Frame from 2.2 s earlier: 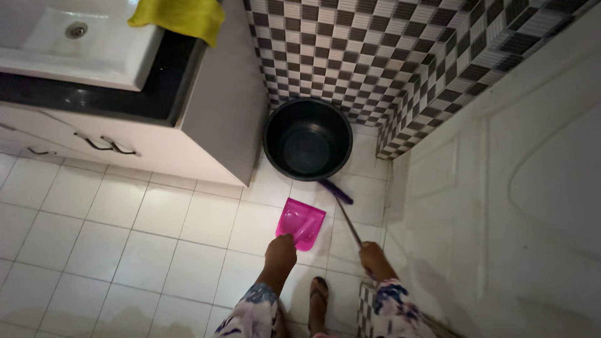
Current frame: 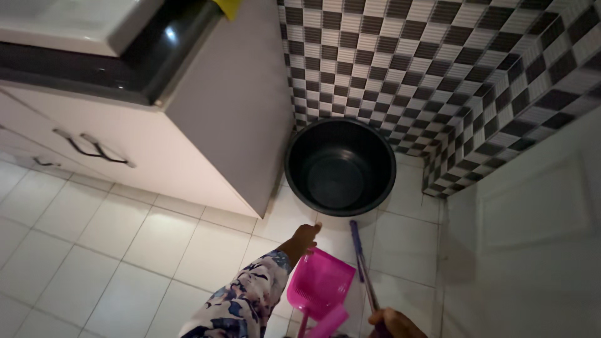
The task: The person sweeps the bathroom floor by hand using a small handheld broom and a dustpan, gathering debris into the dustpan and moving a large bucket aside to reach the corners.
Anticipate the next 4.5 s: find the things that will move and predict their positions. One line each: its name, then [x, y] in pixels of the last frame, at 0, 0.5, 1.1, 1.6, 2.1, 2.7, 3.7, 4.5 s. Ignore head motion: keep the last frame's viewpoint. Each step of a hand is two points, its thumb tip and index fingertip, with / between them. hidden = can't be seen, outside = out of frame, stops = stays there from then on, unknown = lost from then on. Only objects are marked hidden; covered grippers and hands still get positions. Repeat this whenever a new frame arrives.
large black plastic bucket: [340, 168] [340, 168] [340, 164] [368, 150] [415, 113] [176, 10] [95, 4] [101, 19]
purple broom with metal handle: [364, 275] [368, 267] [372, 256] [363, 260] [390, 262] [415, 254] [404, 249] [383, 257]
left hand: [319, 222]/[316, 229] [304, 198]/[309, 208] [317, 196]/[318, 196] [316, 199]/[317, 201] [307, 199]/[308, 188] [49, 103]/[69, 110] outside [319, 316]/[318, 288]

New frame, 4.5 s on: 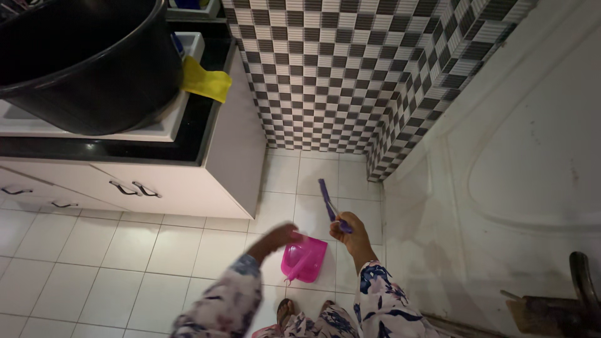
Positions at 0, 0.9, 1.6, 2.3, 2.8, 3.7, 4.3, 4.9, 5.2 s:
pink long-handled dustpan: [304, 259] [301, 245] [305, 216] [312, 186] [305, 183] [304, 183] [304, 185] [297, 179] [289, 180]
purple broom with metal handle: [332, 206] [333, 214] [342, 187] [362, 172] [345, 162] [326, 169] [326, 181] [312, 153] [308, 144]
left hand: [299, 247]/[297, 234] [298, 260]/[288, 264] [305, 228]/[294, 237] [312, 187]/[302, 195] [303, 165]/[292, 174] [299, 162]/[292, 170] [300, 162]/[292, 168] [294, 160]/[287, 169] [283, 159]/[275, 169]
right hand: [344, 213]/[341, 217] [335, 242]/[335, 246] [334, 211]/[335, 212] [346, 182]/[346, 186] [331, 177]/[333, 181] [337, 197]/[338, 196] [340, 209]/[343, 209] [327, 184]/[327, 181] [316, 168]/[316, 166]

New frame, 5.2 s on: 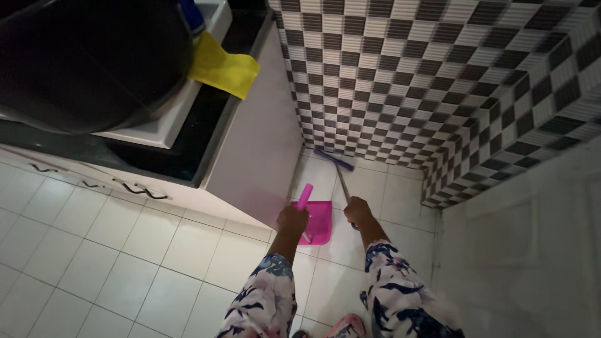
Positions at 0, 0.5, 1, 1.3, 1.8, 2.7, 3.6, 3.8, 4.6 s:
pink long-handled dustpan: [315, 223] [314, 223] [314, 220] [313, 226] [308, 231] [306, 245] [305, 244] [307, 256] [305, 267]
purple broom with metal handle: [342, 181] [339, 192] [323, 178] [331, 210] [342, 229] [336, 255] [363, 262] [351, 266] [327, 238]
left hand: [309, 206]/[298, 215] [307, 205]/[300, 212] [305, 202]/[297, 210] [308, 210]/[296, 202] [302, 207]/[303, 189] [303, 222]/[304, 213] [299, 237]/[299, 232] [309, 246]/[309, 243] [336, 254]/[343, 266]
right hand: [348, 212]/[350, 208] [351, 228]/[351, 222] [332, 210]/[332, 208] [356, 242]/[355, 237] [368, 271]/[366, 258] [350, 298]/[349, 290] [359, 299]/[357, 293] [346, 288]/[344, 282] [333, 273]/[336, 266]

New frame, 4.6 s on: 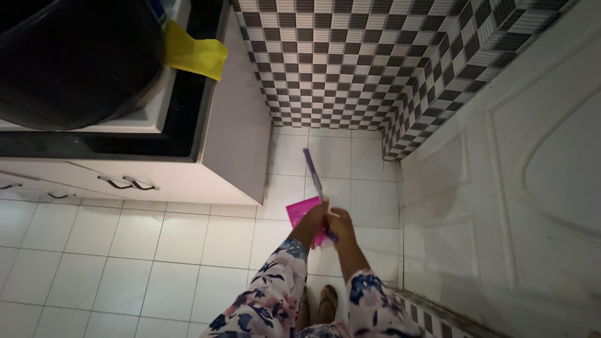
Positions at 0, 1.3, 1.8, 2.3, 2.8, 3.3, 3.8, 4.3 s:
pink long-handled dustpan: [302, 216] [304, 222] [302, 226] [304, 230] [308, 229] [296, 218] [280, 228] [282, 236]
purple broom with metal handle: [318, 188] [342, 199] [334, 223] [342, 230] [349, 226] [332, 225] [303, 252] [307, 268]
left hand: [328, 200]/[335, 210] [300, 218]/[291, 208] [297, 224]/[287, 215] [281, 216]/[276, 226] [294, 219]/[298, 208] [285, 202]/[292, 195] [287, 215]/[293, 206] [282, 221]/[291, 212]
right hand: [327, 216]/[330, 210] [350, 233]/[349, 235] [345, 260]/[342, 260] [355, 269]/[352, 272] [361, 260]/[357, 263] [326, 258]/[324, 256] [290, 294]/[290, 293] [293, 303]/[290, 302]

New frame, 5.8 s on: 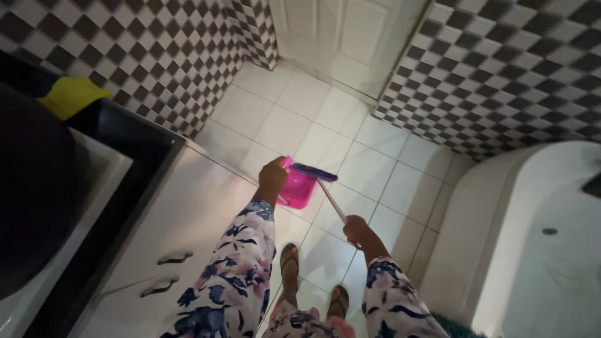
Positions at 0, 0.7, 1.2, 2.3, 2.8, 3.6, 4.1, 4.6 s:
pink long-handled dustpan: [297, 187] [318, 224] [316, 224] [296, 258] [292, 258] [281, 269] [260, 288] [241, 303]
purple broom with metal handle: [330, 197] [397, 197] [363, 223] [326, 199] [330, 244] [320, 228] [300, 210] [283, 237]
left hand: [288, 171]/[287, 160] [305, 214]/[305, 201] [310, 219]/[307, 204] [281, 260]/[279, 247] [283, 261]/[277, 247] [273, 274]/[270, 261] [238, 281]/[235, 266] [210, 295]/[208, 281]
right hand: [347, 235]/[347, 230] [394, 233]/[394, 237] [374, 264]/[373, 260] [342, 224]/[340, 226] [361, 274]/[358, 272] [341, 265]/[340, 264] [309, 241]/[309, 240] [296, 272]/[299, 267]

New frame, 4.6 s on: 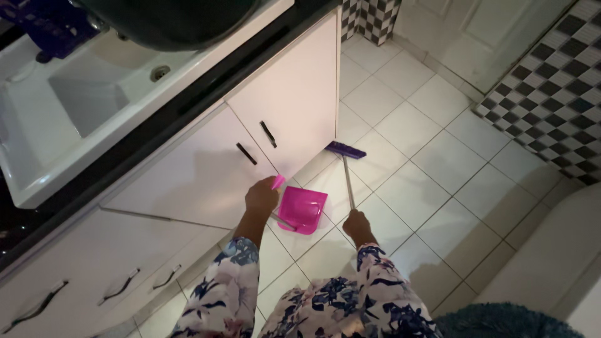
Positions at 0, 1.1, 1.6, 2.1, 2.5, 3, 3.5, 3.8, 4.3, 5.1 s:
pink long-handled dustpan: [300, 209] [287, 224] [280, 239] [285, 226] [291, 230] [291, 228] [285, 228] [284, 229] [282, 239] [289, 235]
purple broom with metal handle: [347, 181] [331, 223] [341, 199] [328, 202] [321, 193] [322, 195] [318, 223] [322, 233] [332, 221] [313, 199]
left hand: [278, 189]/[278, 178] [268, 212]/[268, 200] [242, 224]/[240, 212] [249, 213]/[251, 205] [265, 202]/[264, 189] [272, 194]/[270, 185] [268, 196]/[266, 181] [270, 199]/[269, 186] [258, 214]/[258, 205] [264, 221]/[258, 204]
right hand: [349, 218]/[352, 216] [354, 274]/[352, 265] [337, 242]/[346, 231] [330, 257]/[336, 241] [324, 240]/[330, 227] [333, 244]/[336, 229] [342, 272]/[342, 255] [347, 289]/[348, 272] [348, 280]/[350, 267] [323, 241]/[325, 226]

